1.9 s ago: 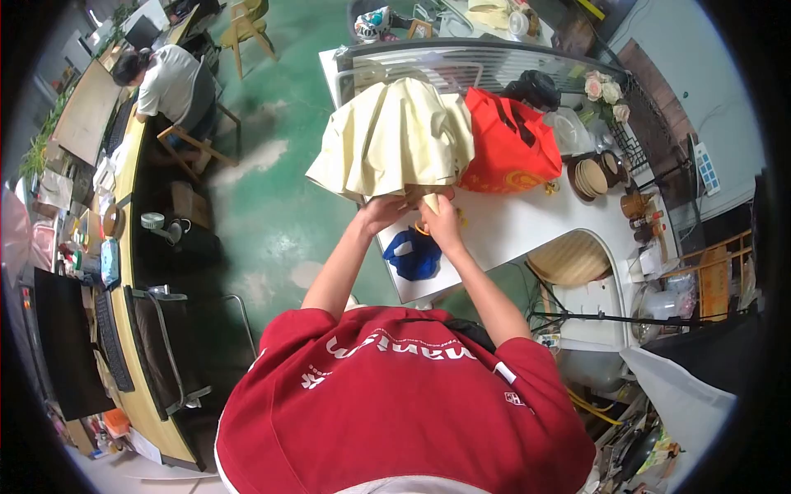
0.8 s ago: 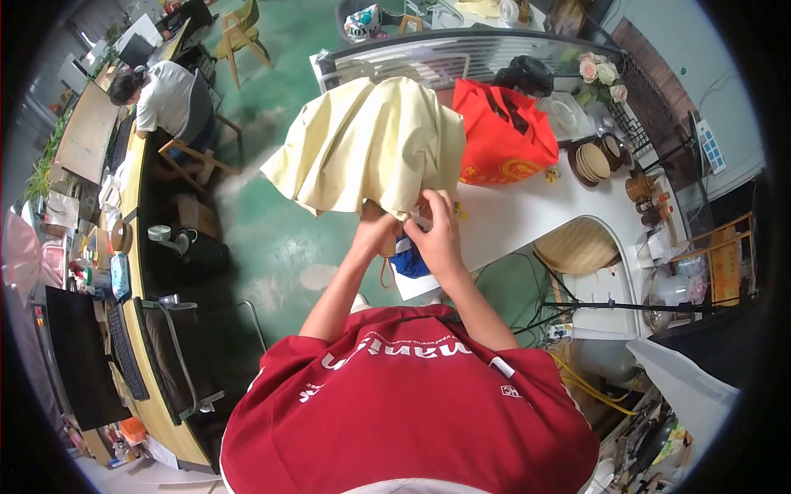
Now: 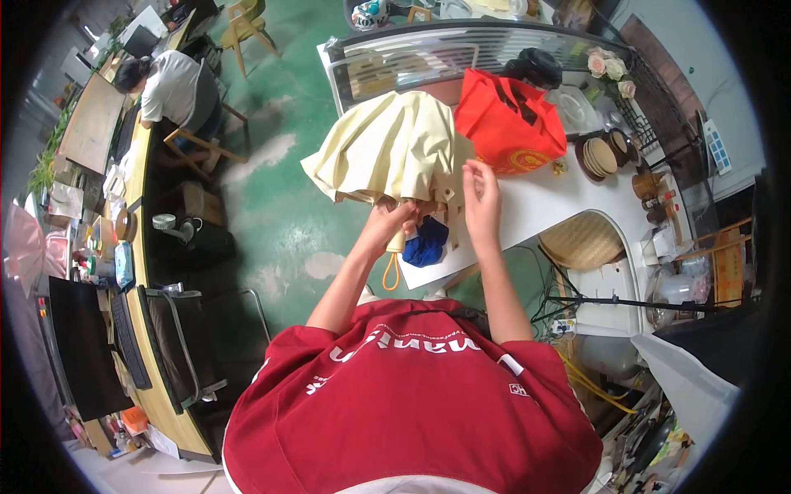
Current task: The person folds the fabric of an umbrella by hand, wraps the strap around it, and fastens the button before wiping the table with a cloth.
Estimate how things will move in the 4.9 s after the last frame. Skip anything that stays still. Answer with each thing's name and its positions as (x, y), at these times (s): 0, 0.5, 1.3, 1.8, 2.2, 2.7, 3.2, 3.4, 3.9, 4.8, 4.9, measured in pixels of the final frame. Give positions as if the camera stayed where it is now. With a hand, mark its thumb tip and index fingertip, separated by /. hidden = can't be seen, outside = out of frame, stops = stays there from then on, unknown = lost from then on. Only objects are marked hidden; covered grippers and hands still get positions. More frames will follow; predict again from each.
pale yellow folding umbrella: (386, 148) (399, 153) (392, 161) (411, 169) (411, 170) (412, 171) (376, 168) (371, 173) (377, 181) stops
left hand: (414, 202)/(415, 207) (411, 202)/(412, 208) (428, 213)/(423, 219) (415, 214)/(416, 215) (417, 213)/(417, 214) (424, 219)/(423, 224) (408, 224)/(405, 218) (400, 228)/(394, 220) (400, 231)/(395, 226) (392, 230)/(384, 212) (393, 231)/(386, 215)
right hand: (469, 173)/(468, 165) (479, 127)/(471, 138) (420, 111)/(424, 127) (478, 139)/(479, 146) (491, 207)/(494, 190) (441, 225)/(431, 196) (396, 212)/(392, 205) (400, 218)/(396, 213) (404, 228)/(398, 220) (455, 194)/(453, 177) (465, 204)/(461, 191)

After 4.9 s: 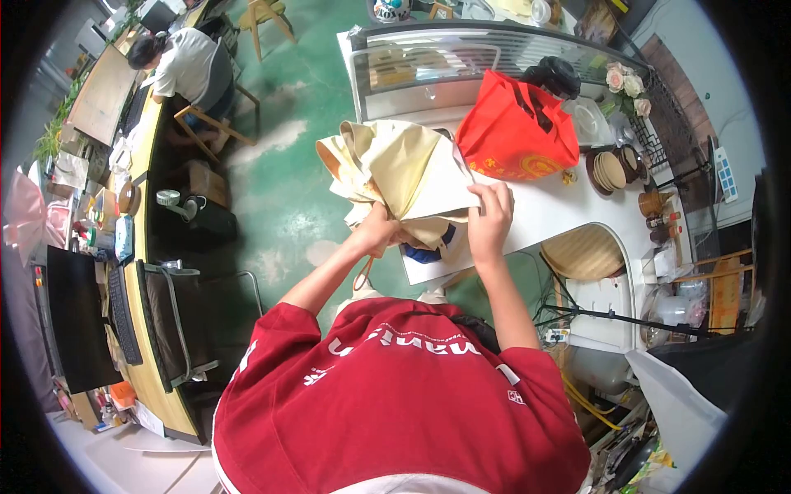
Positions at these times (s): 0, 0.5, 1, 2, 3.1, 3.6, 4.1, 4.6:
pale yellow folding umbrella: (395, 174) (395, 166) (404, 176) (412, 176) (405, 163) (392, 160) (404, 168) (414, 170)
left hand: (401, 225)/(395, 208) (394, 219)/(385, 203) (399, 224)/(390, 210) (398, 221)/(393, 217) (407, 227)/(405, 236) (397, 219)/(390, 217) (407, 228)/(399, 220) (411, 224)/(403, 220)
right hand: (476, 204)/(474, 191) (403, 194)/(396, 176) (411, 220)/(395, 201) (405, 225)/(396, 207) (419, 234)/(410, 213) (416, 232)/(402, 207) (421, 227)/(408, 198) (418, 235)/(408, 205)

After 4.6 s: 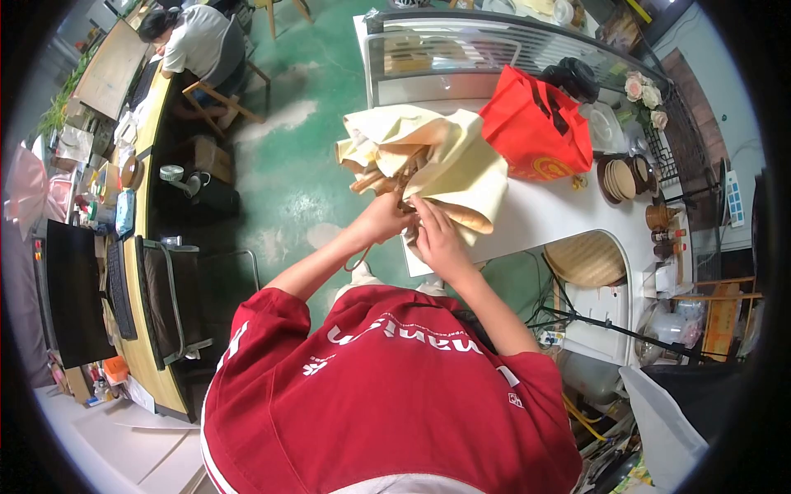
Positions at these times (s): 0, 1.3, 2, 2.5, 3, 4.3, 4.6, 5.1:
pale yellow folding umbrella: (424, 162) (439, 159) (441, 164) (439, 163) (438, 165) (440, 189) (431, 196) (441, 203)
left hand: (417, 217)/(409, 212) (412, 216)/(409, 199) (409, 212)/(409, 203) (414, 204)/(410, 205) (410, 201)/(410, 195) (418, 218)/(416, 213) (412, 221)/(412, 215) (411, 216)/(409, 198)
right hand: (423, 229)/(416, 198) (425, 214)/(421, 200) (422, 218)/(416, 199) (419, 211)/(408, 187) (377, 146)/(369, 133) (373, 142)/(367, 128) (404, 162)/(392, 159) (422, 187)/(417, 189)

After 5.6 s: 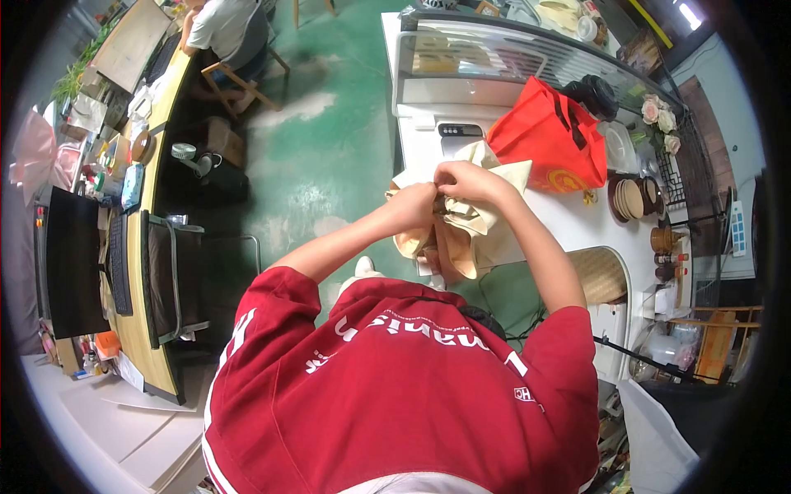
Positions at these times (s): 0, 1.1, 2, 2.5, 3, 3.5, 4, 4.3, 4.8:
pale yellow folding umbrella: (460, 209) (479, 164) (478, 167) (459, 121) (483, 145) (501, 149) (451, 151) (461, 137) (464, 157)
left hand: (435, 215)/(429, 197) (438, 206)/(430, 190) (438, 209)/(432, 196) (419, 212)/(414, 183) (442, 212)/(441, 201) (453, 199)/(452, 189) (388, 229)/(392, 218) (429, 197)/(431, 188) (435, 210)/(437, 207)
right hand: (443, 190)/(438, 185) (447, 209)/(437, 191) (453, 207)/(439, 191) (420, 227)/(411, 213) (429, 203)/(408, 182) (444, 214)/(407, 187) (413, 257)/(365, 241) (415, 221)/(377, 194) (495, 223)/(494, 209)

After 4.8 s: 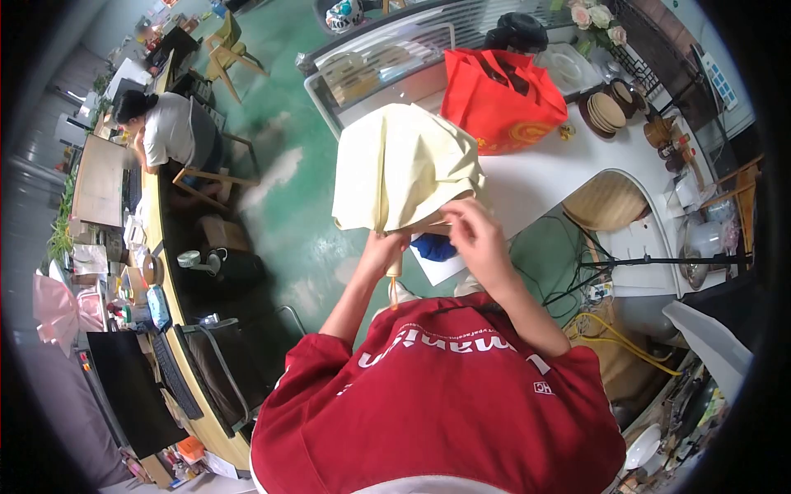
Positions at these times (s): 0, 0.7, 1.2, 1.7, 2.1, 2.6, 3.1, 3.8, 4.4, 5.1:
pale yellow folding umbrella: (403, 170) (424, 178) (411, 155) (375, 144) (382, 144) (393, 147) (399, 143) (382, 154) (384, 176) (366, 198)
left hand: (407, 227)/(408, 223) (416, 239)/(417, 244) (408, 238)/(406, 224) (366, 196)/(372, 212) (402, 206)/(406, 207) (404, 216)/(406, 218) (408, 217)/(406, 208) (395, 206)/(399, 218) (387, 216)/(389, 226) (354, 233)/(351, 229)
right hand: (454, 221)/(446, 209) (415, 249)/(401, 240) (400, 250)/(389, 237) (404, 262)/(388, 253) (408, 207)/(413, 201) (405, 205)/(409, 189) (407, 208)/(409, 201) (452, 185)/(467, 170) (465, 208)/(470, 188) (436, 219)/(435, 214)

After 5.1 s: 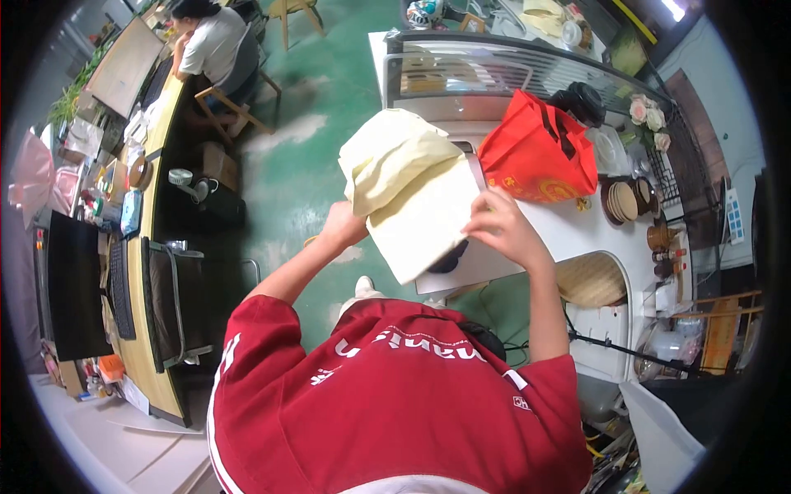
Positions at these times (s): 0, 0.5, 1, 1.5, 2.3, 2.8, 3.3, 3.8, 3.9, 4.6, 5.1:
pale yellow folding umbrella: (405, 188) (411, 204) (415, 231) (426, 203) (389, 177) (387, 178) (377, 179) (378, 176) (377, 176) (408, 182) (392, 174)
left hand: (373, 217)/(371, 211) (368, 223)/(368, 217) (374, 225)/(371, 214) (380, 217)/(383, 208) (385, 233)/(383, 238) (378, 208)/(387, 202) (382, 221)/(384, 222) (393, 227)/(394, 220) (394, 224)/(395, 221) (426, 225)/(429, 224) (398, 229)/(395, 234)
right hand: (472, 233)/(473, 228) (424, 173)/(426, 153) (401, 220)/(408, 209) (417, 96)/(410, 90) (453, 209)/(461, 219) (432, 212)/(438, 215) (445, 219)/(468, 237) (453, 225)/(441, 202) (459, 228)/(437, 196) (368, 214)/(396, 174) (450, 223)/(448, 206)

